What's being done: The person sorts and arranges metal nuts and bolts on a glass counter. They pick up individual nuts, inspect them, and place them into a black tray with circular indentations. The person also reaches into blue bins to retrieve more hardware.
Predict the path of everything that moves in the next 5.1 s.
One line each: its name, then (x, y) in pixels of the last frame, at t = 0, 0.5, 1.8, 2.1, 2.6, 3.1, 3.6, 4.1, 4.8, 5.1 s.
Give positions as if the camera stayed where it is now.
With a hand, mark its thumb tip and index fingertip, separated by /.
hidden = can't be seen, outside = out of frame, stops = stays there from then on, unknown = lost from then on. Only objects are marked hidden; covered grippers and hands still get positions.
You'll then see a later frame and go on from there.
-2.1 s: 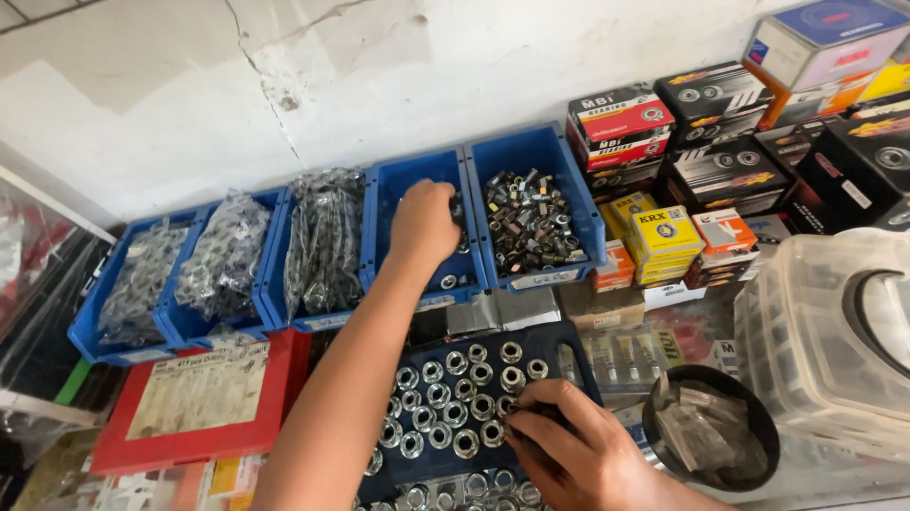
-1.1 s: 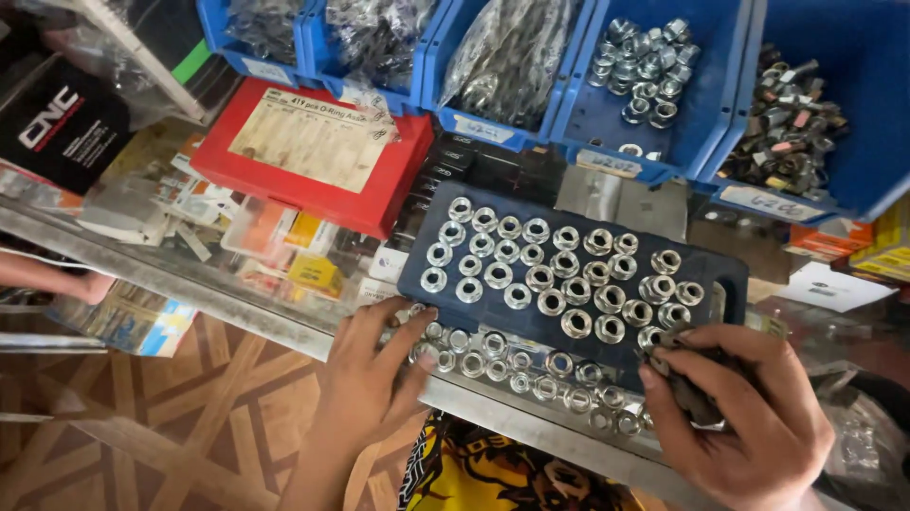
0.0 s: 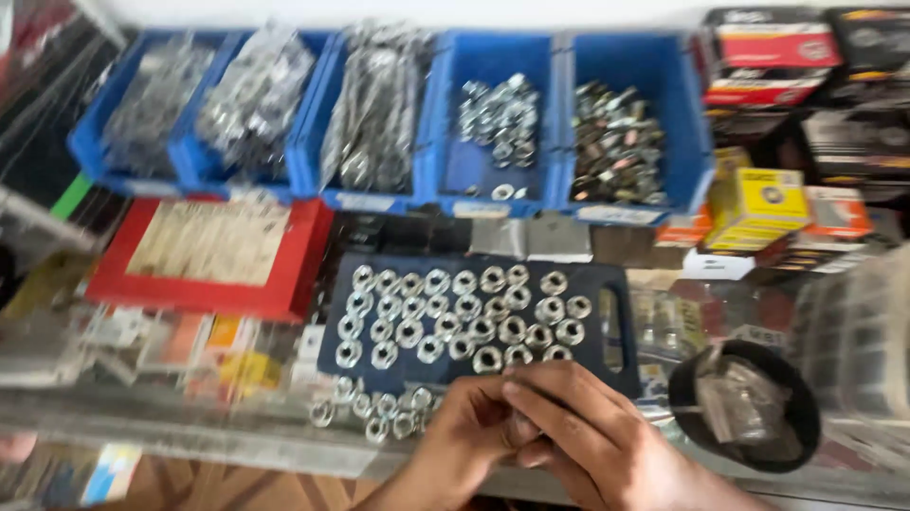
dark metal threaded part: hidden hidden hidden hidden hidden hidden hidden hidden (632, 399) (602, 397)
silver flange nut: (515, 422) (515, 191) hidden hidden hidden hidden hidden hidden hidden hidden
silver flange nut: hidden hidden hidden (324, 403) (532, 408) (512, 150) hidden hidden hidden hidden
silver flange nut: (347, 353) (347, 353) (347, 353) (347, 353) (347, 353) (347, 353) (347, 353) (347, 353) (532, 389) (542, 374)
left hand: (526, 426)/(530, 406) (518, 216)/(519, 187) (313, 368)/(303, 360) (334, 414)/(320, 385) (525, 426)/(521, 396) (508, 167)/(536, 126) (482, 141)/(523, 102) (363, 334)/(358, 311) (536, 411)/(529, 369) (562, 395)/(554, 372)
right hand: (536, 452)/(519, 386) (599, 397)/(609, 376) (562, 420)/(558, 394) (556, 422)/(552, 397) (544, 428)/(543, 390) (562, 417)/(573, 400) (574, 421)/(584, 394) (550, 410)/(558, 394) (600, 378)/(616, 357) (584, 422)/(589, 371)

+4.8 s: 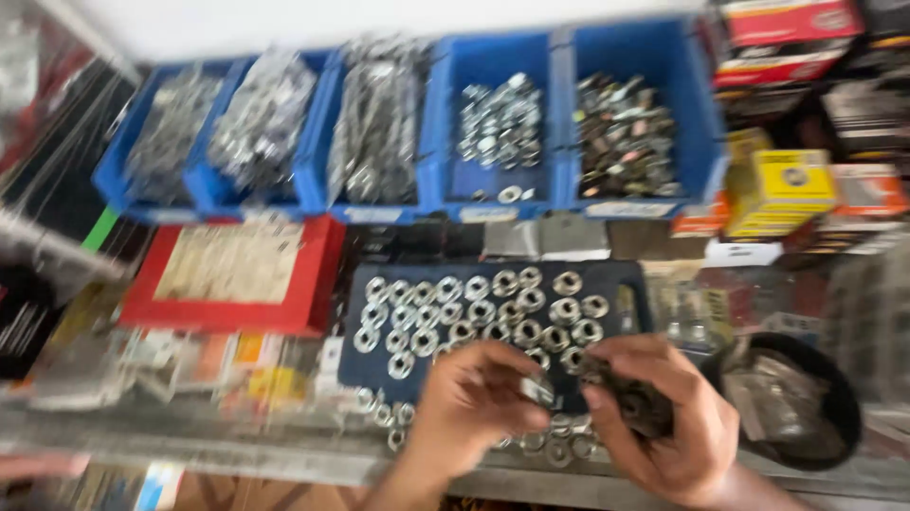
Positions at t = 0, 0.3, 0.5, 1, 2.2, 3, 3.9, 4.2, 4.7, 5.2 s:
dark metal threaded part: (628, 397) (598, 396) (608, 392) hidden hidden hidden (684, 398) (671, 396) (652, 391) (633, 387)
silver flange nut: (536, 390) (543, 374) (551, 373) (482, 142) hidden hidden hidden hidden hidden hidden
silver flange nut: (365, 339) (365, 339) (365, 339) (365, 339) (365, 339) (364, 334) (616, 396) (490, 153) hidden hidden
silver flange nut: (374, 315) (374, 315) (374, 315) (374, 315) (374, 315) (366, 302) hidden hidden hidden (520, 306)
left hand: (537, 413)/(527, 371) (561, 395)/(554, 373) (563, 393)/(551, 372) (509, 170)/(496, 141) (375, 370)/(370, 315) (373, 325)/(371, 311) (614, 403)/(605, 350) (501, 170)/(500, 135) (466, 96)/(476, 93) (526, 302)/(531, 283)
right hand: (595, 377)/(609, 355) (581, 423)/(581, 371) (574, 412)/(587, 371) (569, 418)/(572, 395) (548, 413)/(550, 389) (571, 404)/(578, 382) (654, 373)/(684, 360) (622, 380)/(658, 372) (561, 386)/(580, 378) (598, 381)/(630, 371)

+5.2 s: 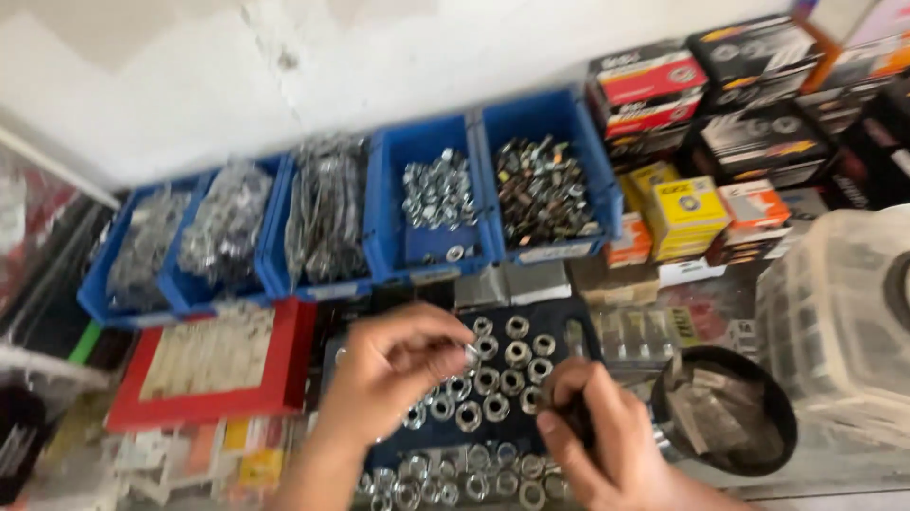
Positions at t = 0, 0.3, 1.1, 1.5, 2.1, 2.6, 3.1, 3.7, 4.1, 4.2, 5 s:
dark metal threaded part: (572, 416) (532, 410) (531, 423) (527, 424) (516, 445) (528, 426) (520, 420) (538, 414) (539, 417) (531, 419) (522, 431)
silver flange nut: (466, 355) (506, 393) (414, 215) hidden hidden hidden hidden hidden hidden hidden hidden
silver flange nut: (347, 360) (347, 360) (347, 360) (344, 361) (340, 363) (466, 418) (479, 333) hidden hidden hidden hidden
left hand: (461, 351)/(464, 333) (496, 404)/(499, 374) (416, 223)/(420, 189) (417, 220)/(422, 222) (344, 374)/(349, 343) (463, 434)/(461, 395) (454, 340)/(471, 330) (394, 217)/(402, 219) (366, 260)/(351, 249) (354, 330)/(339, 311) (372, 391)/(372, 352)
right hand: (543, 415)/(565, 401) (529, 424)/(529, 384) (516, 426)/(515, 408) (517, 435)/(510, 409) (505, 451)/(499, 428) (509, 434)/(517, 400) (525, 423)/(519, 411) (518, 438)/(510, 410) (521, 442)/(509, 409) (514, 444)/(501, 415) (507, 443)/(495, 417)

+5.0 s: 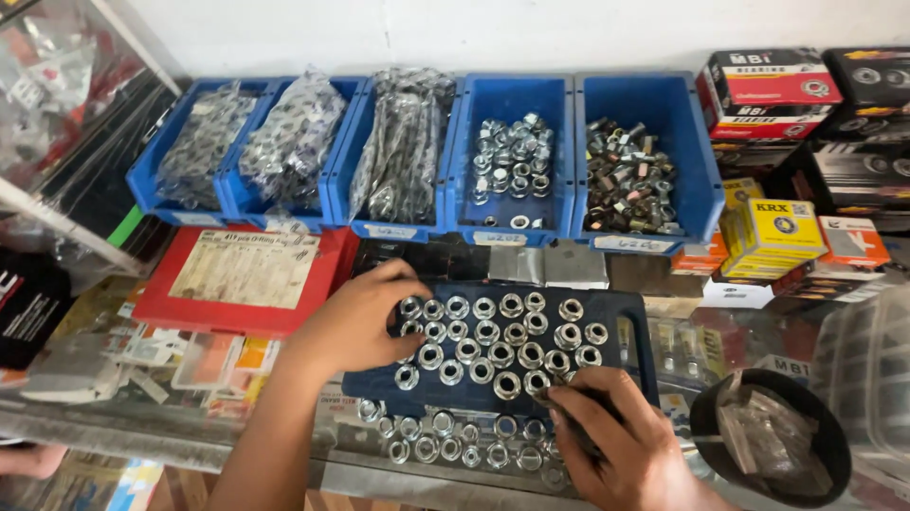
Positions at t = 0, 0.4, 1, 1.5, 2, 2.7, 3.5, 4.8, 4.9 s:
dark metal threaded part: (580, 409) (595, 405) (619, 394) (677, 396) (657, 366) (656, 401) (621, 408) (641, 418) (631, 421)
silver flange nut: (409, 307) (382, 284) (568, 352) (628, 400) (599, 363) (560, 270) hidden hidden hidden
silver flange nut: (412, 331) (466, 349) (549, 377) hidden hidden hidden hidden (549, 234) (518, 166)
left hand: (423, 337)/(430, 299) (398, 308)/(393, 285) (544, 349)/(569, 343) (617, 399)/(633, 385) (588, 358)/(607, 345) (581, 283)/(571, 266) (529, 131)/(547, 114) (557, 241)/(565, 230) (530, 176)/(533, 167)
right hand: (559, 417)/(557, 390) (572, 408)/(572, 381) (597, 390)/(614, 358) (651, 371)/(672, 358) (674, 364)/(678, 331) (621, 382)/(642, 380) (589, 404)/(614, 390) (613, 403)/(638, 385) (605, 401)/(625, 383)

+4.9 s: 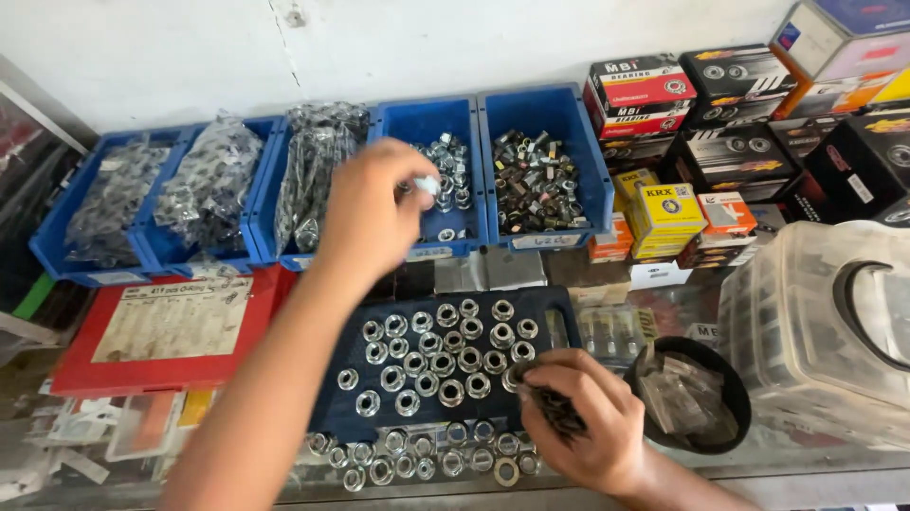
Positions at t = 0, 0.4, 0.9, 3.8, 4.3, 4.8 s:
dark metal threaded part: (552, 405) (529, 412) (497, 425) hidden hidden (544, 401)
left hand: (436, 194)/(437, 185) (404, 171)/(408, 170) (383, 275)/(369, 258) unknown
right hand: (530, 392)/(540, 370) (513, 407)/(518, 387) (497, 429)/(499, 413) unknown

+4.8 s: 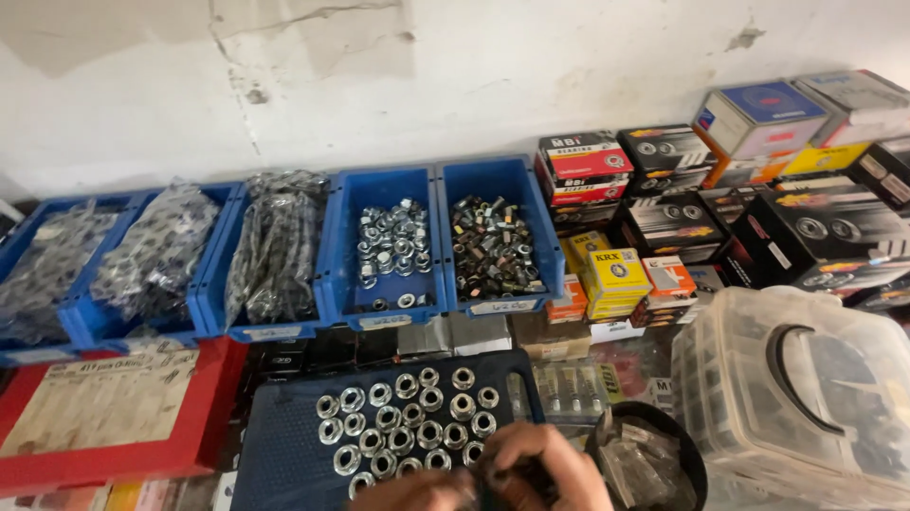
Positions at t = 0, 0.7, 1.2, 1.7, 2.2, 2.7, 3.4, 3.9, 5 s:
dark metal threaded part: (505, 483) (499, 488) (488, 488) (519, 467) (498, 472) (494, 472) (497, 490) (504, 490) (474, 486)
silver flange nut: hidden hidden hidden (355, 266) (445, 469) (463, 470) hidden hidden hidden
left hand: (419, 498)/(423, 493) (370, 267)/(361, 253) (375, 247)/(375, 249) (377, 279)/(386, 268) (460, 494)/(448, 470) (491, 491)/(449, 460) (398, 241)/(396, 217) (376, 231)/(366, 221) outside
right hand: (494, 478)/(508, 467) (489, 484)/(489, 470) (482, 484)/(482, 469) (493, 463)/(497, 443) (486, 469)/(498, 439) (491, 472)/(481, 455) (469, 485)/(485, 480) (474, 484)/(490, 472) (452, 488)/(465, 470)

